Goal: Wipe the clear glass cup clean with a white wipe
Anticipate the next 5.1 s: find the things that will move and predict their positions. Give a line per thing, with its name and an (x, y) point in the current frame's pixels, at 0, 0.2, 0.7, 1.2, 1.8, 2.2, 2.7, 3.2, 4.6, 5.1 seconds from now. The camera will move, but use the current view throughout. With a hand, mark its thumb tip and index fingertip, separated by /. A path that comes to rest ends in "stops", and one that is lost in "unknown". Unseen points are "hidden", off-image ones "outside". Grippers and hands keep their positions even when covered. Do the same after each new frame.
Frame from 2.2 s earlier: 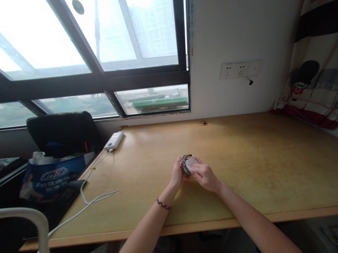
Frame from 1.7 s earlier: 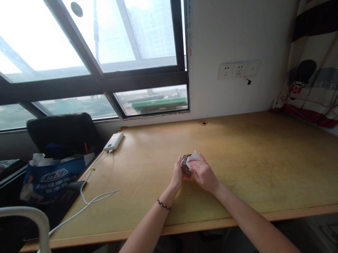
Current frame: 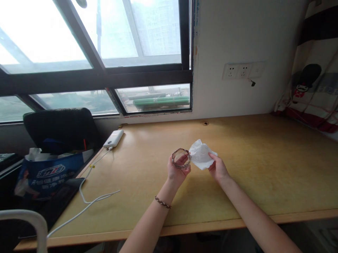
clear glass cup: (181, 159) (181, 159) (184, 157) (193, 159) (199, 166) (200, 163) (197, 164) (198, 161) stops
white wipe: (201, 155) (204, 154) (198, 158) (201, 154) (203, 170) (205, 175) (202, 165) (200, 163) (202, 162) (200, 166)
left hand: (175, 154)/(187, 155) (174, 153)/(185, 153) (177, 153)/(185, 151) (190, 160)/(193, 153) (195, 163)/(199, 165) (202, 175)/(198, 156) (196, 164)/(196, 159) (200, 171)/(194, 160) (199, 168)/(195, 162) (199, 168)/(192, 162)
right hand: (208, 154)/(207, 151) (211, 153)/(210, 150) (203, 160)/(196, 156) (203, 157)/(200, 154) (202, 160)/(202, 165) (198, 163)/(196, 166) (205, 162)/(203, 161) (203, 162)/(203, 165) (206, 162)/(205, 160) (201, 160)/(202, 164)

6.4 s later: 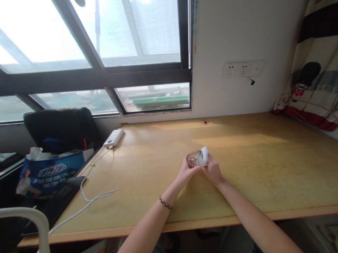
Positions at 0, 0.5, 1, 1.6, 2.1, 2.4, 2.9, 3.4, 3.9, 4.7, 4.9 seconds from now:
clear glass cup: (194, 160) (188, 155) (190, 157) (193, 159) (194, 160) (195, 163) (191, 161) (189, 161) (191, 165) (188, 162) (188, 161)
white wipe: (203, 157) (203, 156) (193, 166) (205, 162) (204, 165) (204, 166) (200, 156) (194, 162) (196, 157) (195, 159) (192, 161)
left hand: (200, 166)/(195, 155) (195, 163)/(181, 148) unknown
right hand: (203, 161)/(201, 158) (205, 162)/(199, 150) (195, 172)/(186, 162) (203, 154)/(197, 154) (204, 154)/(199, 156) (201, 158)/(199, 161) (202, 160)/(199, 159) (197, 163)/(191, 170) (196, 164)/(190, 161) (195, 164)/(189, 165) (195, 163)/(189, 166)

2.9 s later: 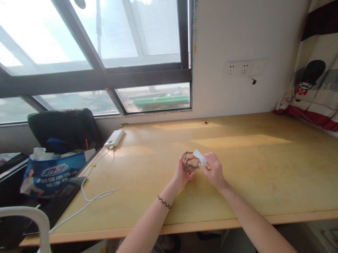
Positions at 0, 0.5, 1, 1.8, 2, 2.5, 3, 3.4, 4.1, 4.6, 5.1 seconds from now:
clear glass cup: (190, 162) (188, 162) (190, 166) (188, 163) (187, 163) (184, 161) (187, 160) (200, 151) (240, 138) stops
white wipe: (200, 157) (193, 163) (195, 158) (194, 160) (192, 162) (200, 164) (197, 177) (204, 167) (246, 149) (249, 149) (224, 153)
left hand: (183, 155)/(195, 158) (182, 156)/(191, 158) (184, 156)/(196, 166) (182, 155)/(190, 162) (181, 155)/(190, 161) (177, 153)/(190, 159) (180, 154)/(191, 155) (181, 154)/(190, 153) (182, 153)/(192, 152) (181, 152)/(191, 153) (191, 160)/(193, 155)
right hand: (202, 161)/(199, 161) (197, 164)/(191, 171) (196, 166)/(189, 162) (194, 165)/(188, 167) (195, 164)/(188, 167) (203, 156)/(199, 161) (189, 173)/(189, 166) (199, 160)/(200, 157) (241, 144)/(243, 143) (242, 145)/(243, 144) (221, 144)/(220, 139)

